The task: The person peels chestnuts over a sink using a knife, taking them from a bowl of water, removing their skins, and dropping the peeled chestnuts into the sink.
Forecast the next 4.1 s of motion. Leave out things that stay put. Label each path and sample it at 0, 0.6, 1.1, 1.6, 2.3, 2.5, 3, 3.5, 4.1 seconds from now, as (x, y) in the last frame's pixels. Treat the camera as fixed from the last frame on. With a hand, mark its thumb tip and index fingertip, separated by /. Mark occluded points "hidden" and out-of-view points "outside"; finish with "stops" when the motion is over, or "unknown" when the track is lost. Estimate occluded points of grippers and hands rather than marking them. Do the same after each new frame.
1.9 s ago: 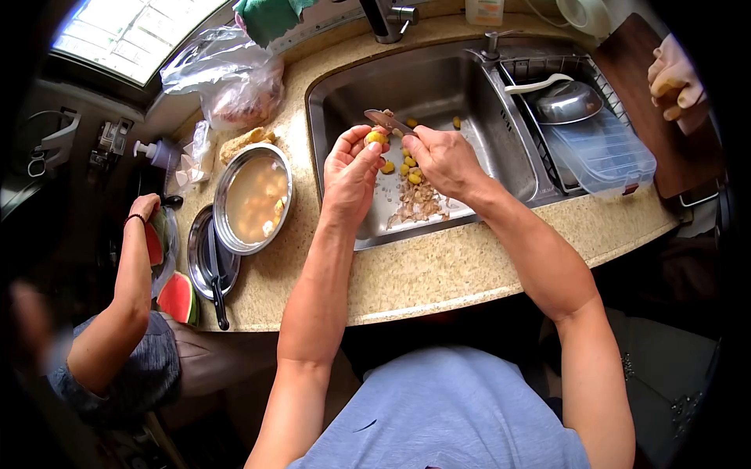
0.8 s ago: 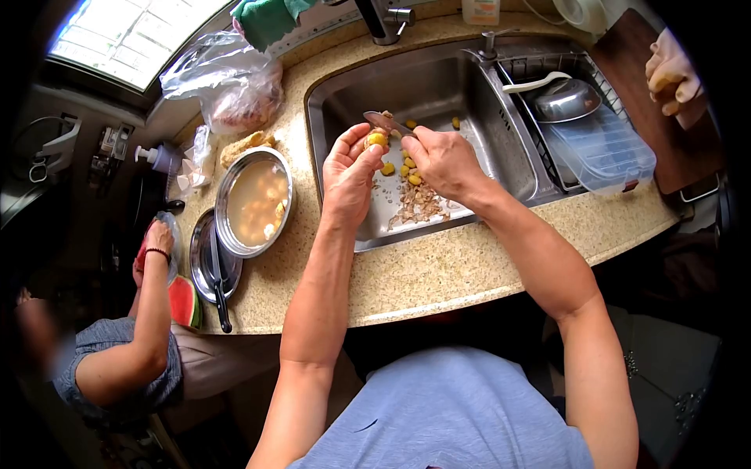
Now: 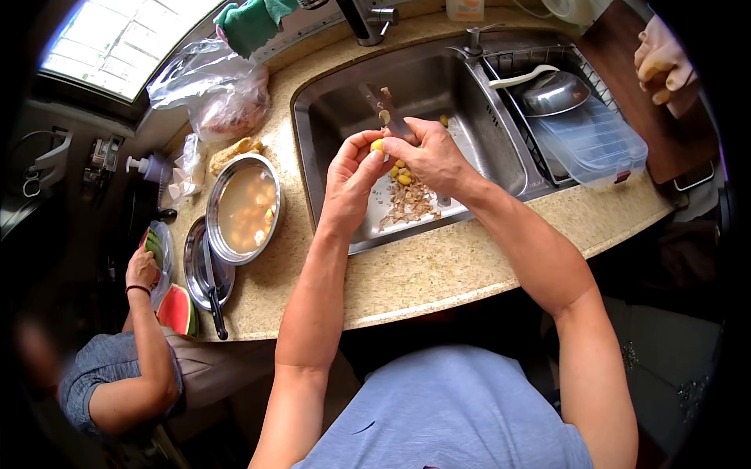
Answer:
small paring knife: (391, 117) (379, 123) (382, 126) (386, 120) (375, 131) (381, 130) (373, 145) (408, 109) (419, 95)
yellow peeled chestnut: (379, 147) (360, 141) (360, 142) (362, 143) (354, 142) (356, 143) (357, 150) hidden hidden
left hand: (381, 151)/(382, 132) (352, 145)/(353, 129) (348, 146)/(357, 129) (355, 145)/(361, 133) (353, 148)/(348, 133) (359, 151)/(352, 130) (363, 156)/(347, 131) (361, 156)/(361, 145) (385, 138)/(390, 135)
right hand: (383, 141)/(386, 146) (390, 138)/(400, 153) (390, 140)/(400, 155) (390, 137)/(397, 142) (389, 141)/(398, 152) (392, 143)/(405, 153) (387, 152)/(404, 157) (402, 122)/(410, 142) (414, 108)/(417, 125)

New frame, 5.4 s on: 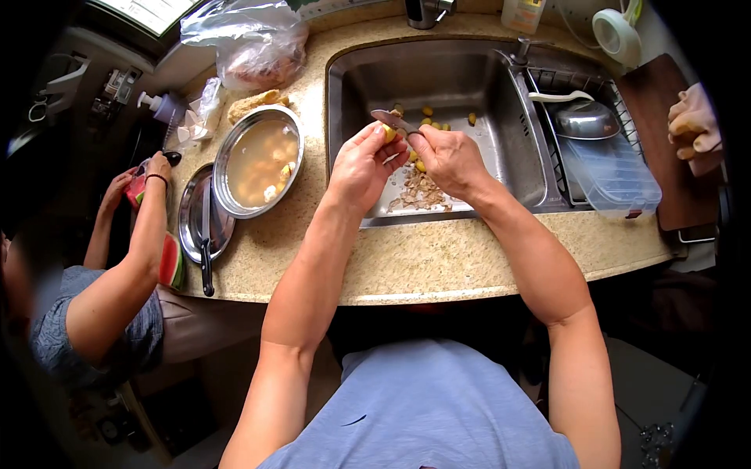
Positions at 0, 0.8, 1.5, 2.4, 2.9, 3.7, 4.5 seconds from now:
small paring knife: (401, 124) (409, 119) (415, 116) (407, 118) (413, 115) (427, 97) (427, 102)
left hand: (380, 128)/(394, 120) (389, 125)/(399, 116) (389, 124)/(402, 112) (380, 117)/(398, 104) (381, 117)/(406, 113) (401, 141)/(396, 134) (278, 166)/(282, 153)
right hand: (412, 136)/(422, 145) (419, 133)/(430, 146) (421, 131)/(429, 145) (419, 131)/(426, 146) (422, 128)/(428, 143) (434, 112)/(438, 135) (432, 114)/(436, 135)

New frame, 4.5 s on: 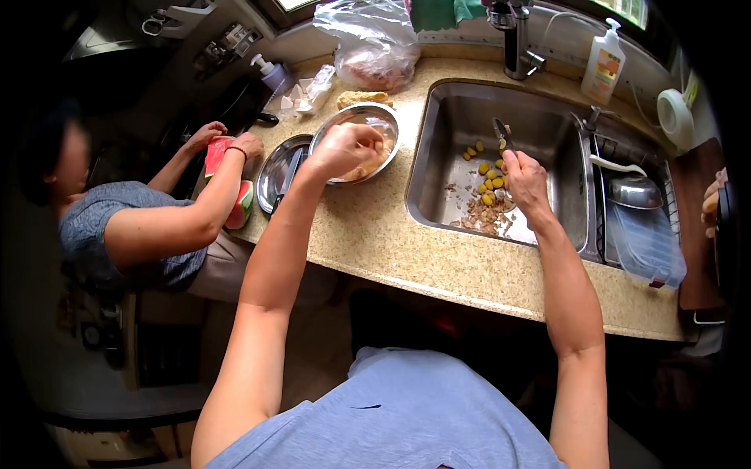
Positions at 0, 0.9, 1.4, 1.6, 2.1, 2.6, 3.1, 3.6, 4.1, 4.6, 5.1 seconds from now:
small paring knife: (506, 140) (490, 146) (495, 144) (493, 144) (490, 149) (497, 143) stops
left hand: (376, 151)/(381, 143) (472, 145)/(475, 137) (477, 143)/(482, 137) (474, 142)/(479, 136) (474, 143)/(479, 139) (473, 138)/(482, 140) (480, 143)/(489, 137) stops
right hand: (508, 150)/(507, 170) (496, 158)/(499, 172) (499, 157)/(503, 173) (500, 154)/(501, 172) (497, 161)/(501, 175) (502, 156)/(503, 171) stops

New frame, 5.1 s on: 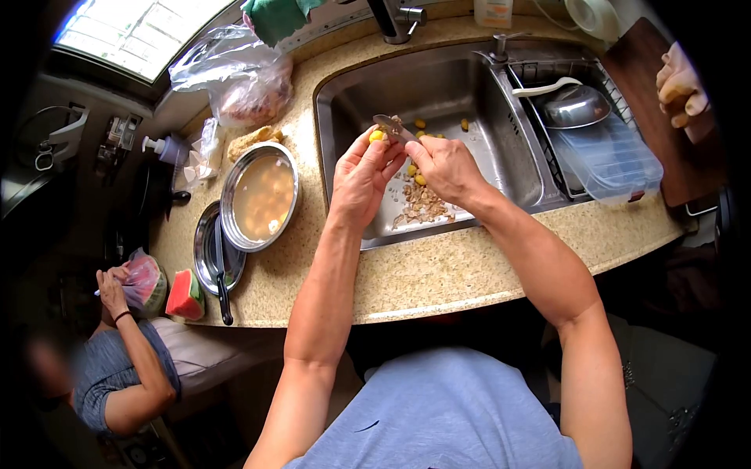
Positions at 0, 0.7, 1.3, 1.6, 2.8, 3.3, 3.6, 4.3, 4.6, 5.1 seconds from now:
small paring knife: (400, 130) (392, 132) (409, 123) (414, 119) (440, 102) (413, 125) (417, 117) (400, 131) stops
yellow chestnut with pale skin: (378, 138) (373, 138) (384, 140) (393, 141) (387, 147) (393, 146) (400, 151) (380, 142) stops
left hand: (378, 141)/(387, 125) (374, 140)/(376, 127) (381, 144)/(384, 130) (387, 145)/(394, 128) (396, 157)/(375, 121) (377, 141)/(398, 133) (384, 144)/(403, 141) (376, 142)/(383, 129) (374, 141)/(384, 128) (379, 142)/(389, 126)
right hand: (411, 143)/(423, 158) (403, 147)/(416, 161) (401, 143)/(403, 147) (407, 142)/(406, 147) (429, 123)/(435, 130) (406, 145)/(412, 145) (411, 140)/(414, 147) (411, 144)/(422, 157) (412, 142)/(420, 154) (408, 146)/(417, 161)

